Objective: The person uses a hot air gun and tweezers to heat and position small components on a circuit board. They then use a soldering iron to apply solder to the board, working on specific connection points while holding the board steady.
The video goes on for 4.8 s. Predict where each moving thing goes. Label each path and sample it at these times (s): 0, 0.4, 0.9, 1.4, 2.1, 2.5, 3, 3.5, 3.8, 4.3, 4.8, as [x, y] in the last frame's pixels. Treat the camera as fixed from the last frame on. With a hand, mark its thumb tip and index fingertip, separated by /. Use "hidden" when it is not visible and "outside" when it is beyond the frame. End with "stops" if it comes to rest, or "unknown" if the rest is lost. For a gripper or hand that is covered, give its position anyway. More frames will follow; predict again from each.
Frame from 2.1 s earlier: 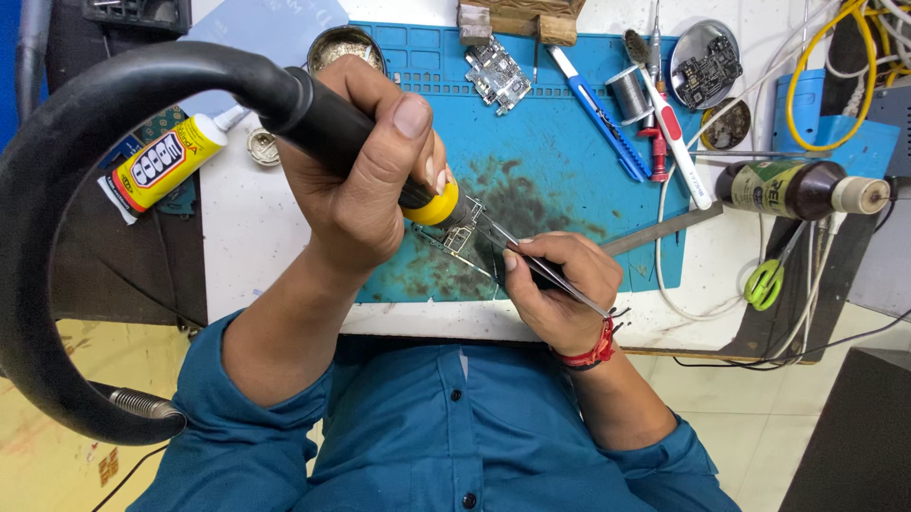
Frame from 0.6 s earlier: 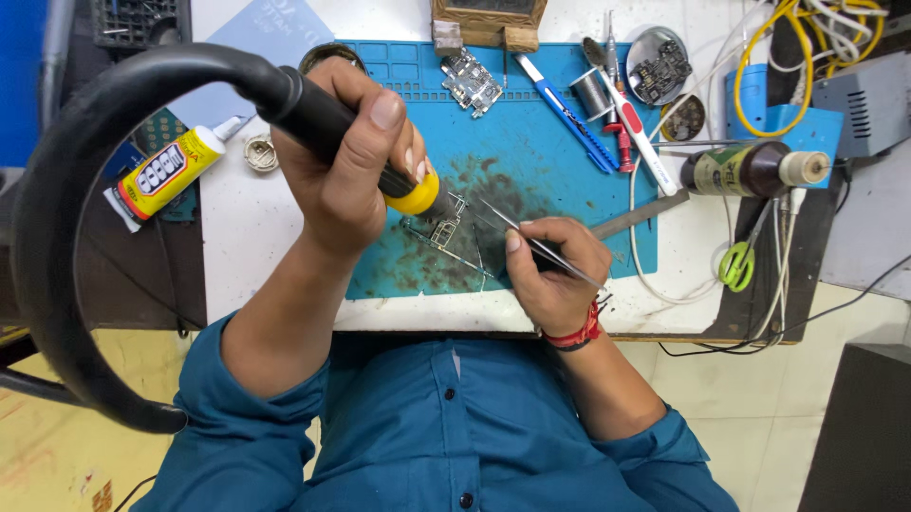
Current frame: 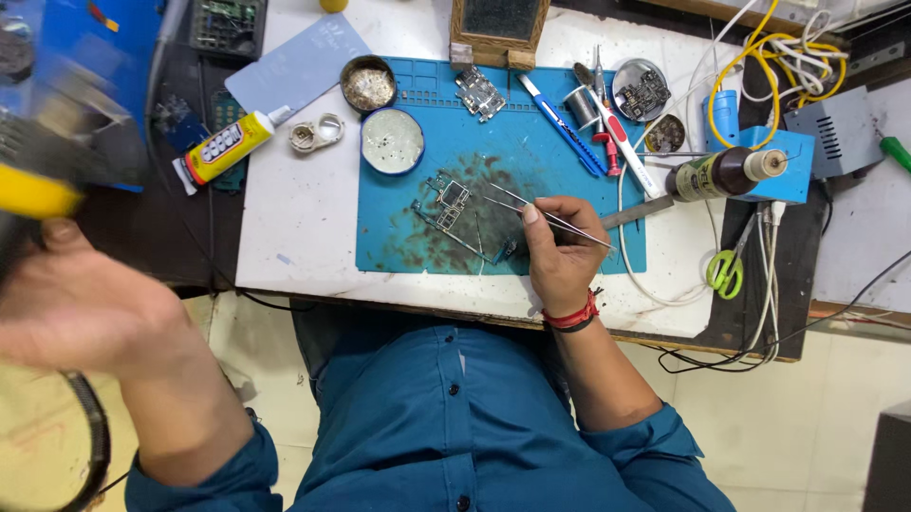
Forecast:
black and yellow hot air gun: [21, 192] [68, 142] [63, 146] [60, 138] [48, 138] [76, 157] stops
metal tweezers: [549, 219] [554, 220] [546, 216] [544, 213] [540, 205] [544, 207] [492, 321] [468, 311] [412, 279] [359, 220] [356, 216]
L-shaped phone circuit board: [448, 219] [448, 219] [448, 219] [448, 219] [448, 219] [448, 219] [448, 219] [448, 219] [448, 219] [469, 197] [497, 174]
left hand: outside [64, 226]/[78, 193] [78, 216]/[130, 216] [73, 208]/[131, 209] [57, 231]/[125, 202] [97, 273]/[173, 254] [445, 292]/[462, 266] [441, 293]/[457, 276] [405, 256]/[403, 241] [400, 223]/[387, 206] [396, 222]/[385, 206]
right hand: [531, 211]/[540, 205] [533, 212]/[542, 205] [526, 210]/[534, 203] [524, 203]/[532, 198] [520, 196]/[527, 190] [525, 200]/[533, 193] [467, 292]/[470, 282] [447, 294]/[454, 282] [514, 267]/[521, 239] [493, 261]/[500, 232] [501, 230]/[501, 208]

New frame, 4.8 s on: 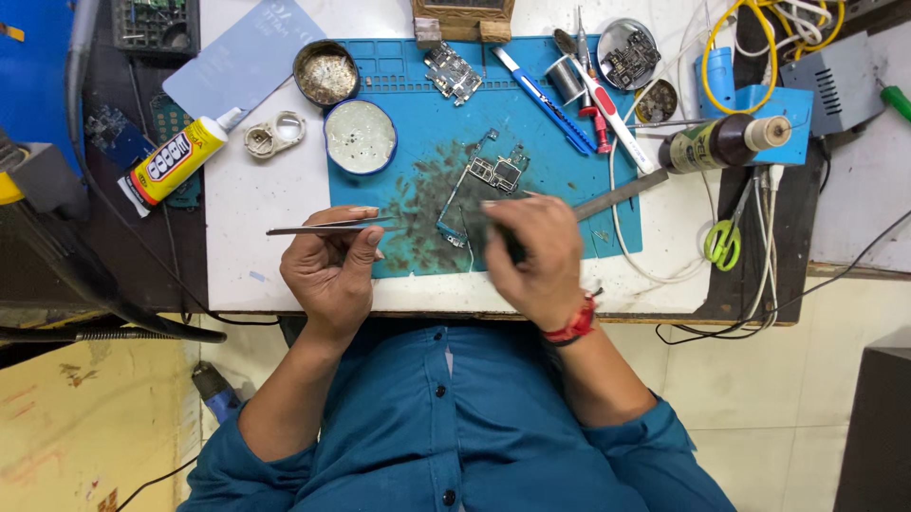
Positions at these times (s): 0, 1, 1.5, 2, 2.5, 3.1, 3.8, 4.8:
black and yellow hot air gun: [9, 193] [9, 193] [9, 193] [9, 193] [9, 193] [9, 193] [256, 191] [469, 271]
metal tweezers: [330, 228] [370, 271] [494, 308] [460, 247] [460, 253] [534, 257] [461, 333] [463, 325]
L-shaped phone circuit board: [480, 176] [480, 176] [480, 176] [480, 165] [445, 160] [453, 155] stops
left hand: [375, 230]/[362, 214] [413, 258]/[395, 241] [480, 363]/[466, 310] [470, 482]/[438, 398] [400, 455]/[360, 372] [57, 302]/[5, 302] [247, 315]/[193, 293] [419, 351]/[402, 264]
right hand: [489, 230]/[487, 207] [466, 279]/[473, 259] [458, 292]/[467, 270] [434, 244]/[441, 208] [447, 244]/[432, 217] [501, 232]/[517, 206] [440, 337]/[429, 335] [425, 303]/[427, 281]

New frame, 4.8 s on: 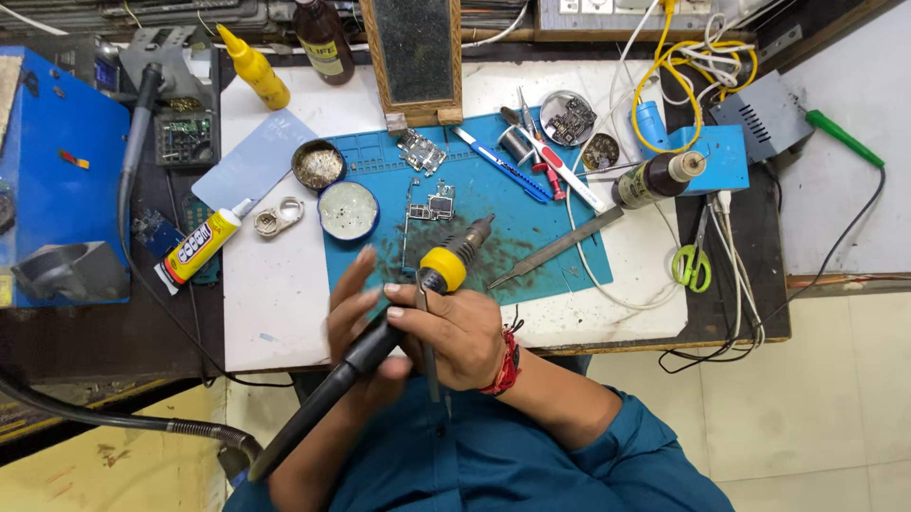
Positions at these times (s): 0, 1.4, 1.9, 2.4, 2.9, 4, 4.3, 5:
black and yellow hot air gun: [420, 296] [347, 190] [354, 188] stops
metal tweezers: [428, 348] [492, 296] stops
left hand: [390, 373]/[375, 301] [381, 153]/[371, 177] [378, 152]/[368, 177] stops
right hand: [397, 334]/[392, 311] [463, 298]/[468, 281] stops

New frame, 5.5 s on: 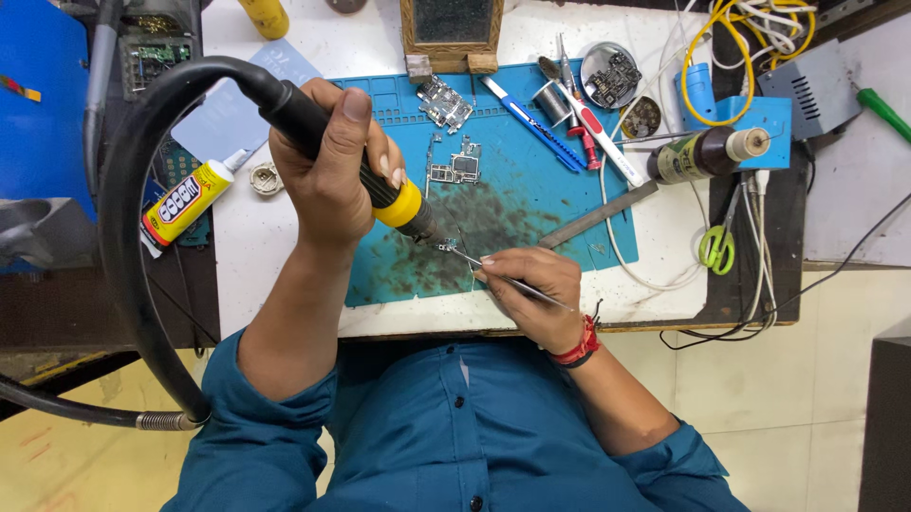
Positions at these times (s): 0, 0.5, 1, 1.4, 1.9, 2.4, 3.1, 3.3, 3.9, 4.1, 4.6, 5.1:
black and yellow hot air gun: [363, 174] [363, 184] [356, 203] [66, 302] [1, 222] [6, 248] stops
metal tweezers: [512, 280] [488, 310] [518, 277] [535, 260] [534, 267] [535, 265] [498, 276] [498, 276] [512, 270] [515, 266] [517, 263] [498, 278]
round blue tin of white paste: hidden hidden [348, 175] [348, 175] [348, 175] [348, 175] [348, 175] [348, 175] [348, 175] [348, 175] [348, 177] [416, 274]
tiny metal component: [450, 245] [449, 249] [481, 232] [480, 210] stops
left hand: [355, 99]/[357, 134] [367, 109]/[363, 138] [302, 142]/[326, 162] outside/[11, 344] outside/[66, 286] [330, 284]/[331, 279] [424, 258]/[421, 248] [425, 257]/[422, 247] [425, 257]/[421, 241] [415, 253]/[414, 230] [385, 197]/[310, 148] [436, 293]/[387, 238]
right hand: [487, 276]/[488, 265] [471, 293]/[467, 286] [502, 272]/[507, 260] [507, 251]/[519, 239] [505, 258]/[517, 244] [507, 256]/[518, 242] [472, 274]/[474, 262] [473, 272]/[476, 261] [480, 264]/[489, 252] [485, 262]/[495, 250] [495, 257]/[501, 242] [482, 285]/[487, 268]

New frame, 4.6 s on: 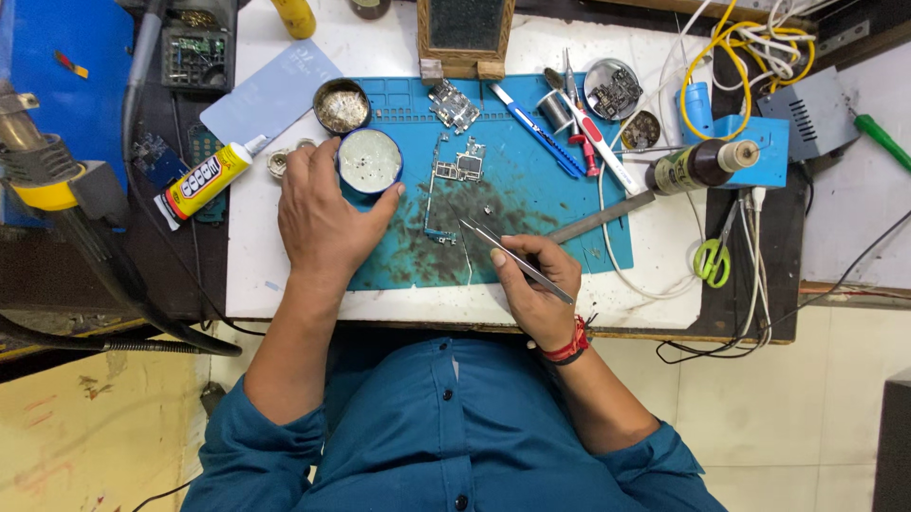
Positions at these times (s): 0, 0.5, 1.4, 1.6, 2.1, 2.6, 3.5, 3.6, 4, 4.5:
metal tweezers: [518, 262] [499, 274] [493, 277] [495, 277] [494, 273] [499, 274] [505, 274] [513, 268] [509, 261] [503, 264]
round blue tin of white paste: [369, 162] [424, 254] [420, 255] [420, 255] [419, 258] [420, 258] [416, 256] [380, 239] [308, 191] [308, 191]
left hand: [398, 192]/[334, 141] [440, 284]/[398, 226] [442, 287]/[397, 227] [442, 288]/[397, 228] [441, 287]/[396, 229] [439, 286]/[396, 229] [432, 283]/[389, 226] [402, 263]/[350, 211] [371, 233]/[317, 198] [435, 263]/[421, 238]
right hand: [498, 254]/[504, 241] [484, 279]/[490, 262] [480, 280]/[484, 267] [482, 282]/[486, 269] [477, 277]/[481, 262] [486, 280]/[489, 267] [492, 280]/[495, 264] [500, 275]/[505, 258] [491, 265]/[496, 251] [481, 266]/[487, 252]

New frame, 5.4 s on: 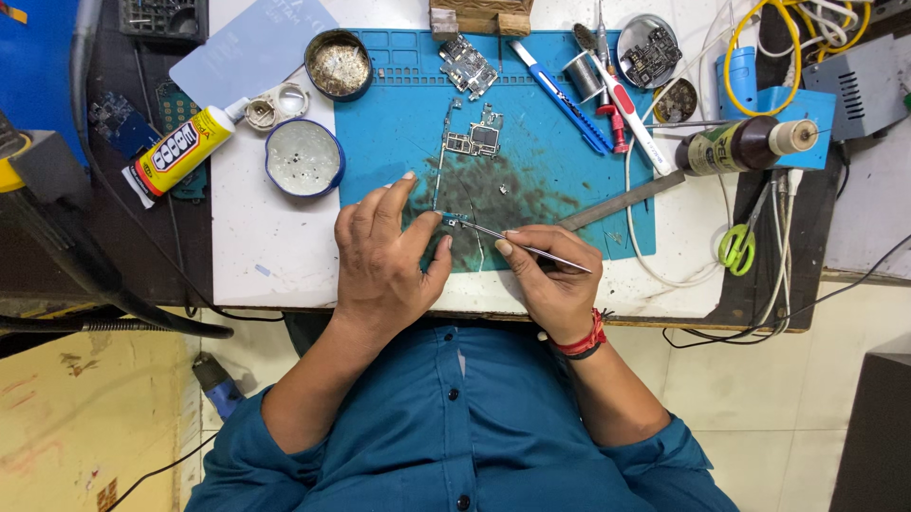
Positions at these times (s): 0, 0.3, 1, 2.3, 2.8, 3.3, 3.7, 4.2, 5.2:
metal tweezers: [524, 246] [526, 246] [528, 249] [558, 240] [550, 249] [426, 257] [399, 203] [401, 221] [403, 220]
L-shaped phone circuit board: [460, 148] [459, 147] [461, 147] [448, 146] [428, 137] stops
green-handled soldering iron: outside outside outside outside outside outside outside [789, 284] [515, 261]
left hand: [446, 243]/[432, 216] [446, 242]/[431, 214] [446, 242]/[432, 215] [459, 225]/[443, 215] [451, 254]/[452, 213] [437, 250]/[446, 229] [442, 213]/[436, 196] [442, 215]/[433, 208] [438, 208]/[430, 204]
right hand: [503, 247]/[509, 233] [505, 245]/[512, 234] [510, 247]/[515, 238] [540, 238]/[550, 226] [528, 247]/[545, 237] [616, 329]/[616, 258] outside [801, 298]/[799, 293] [499, 266]/[508, 250]

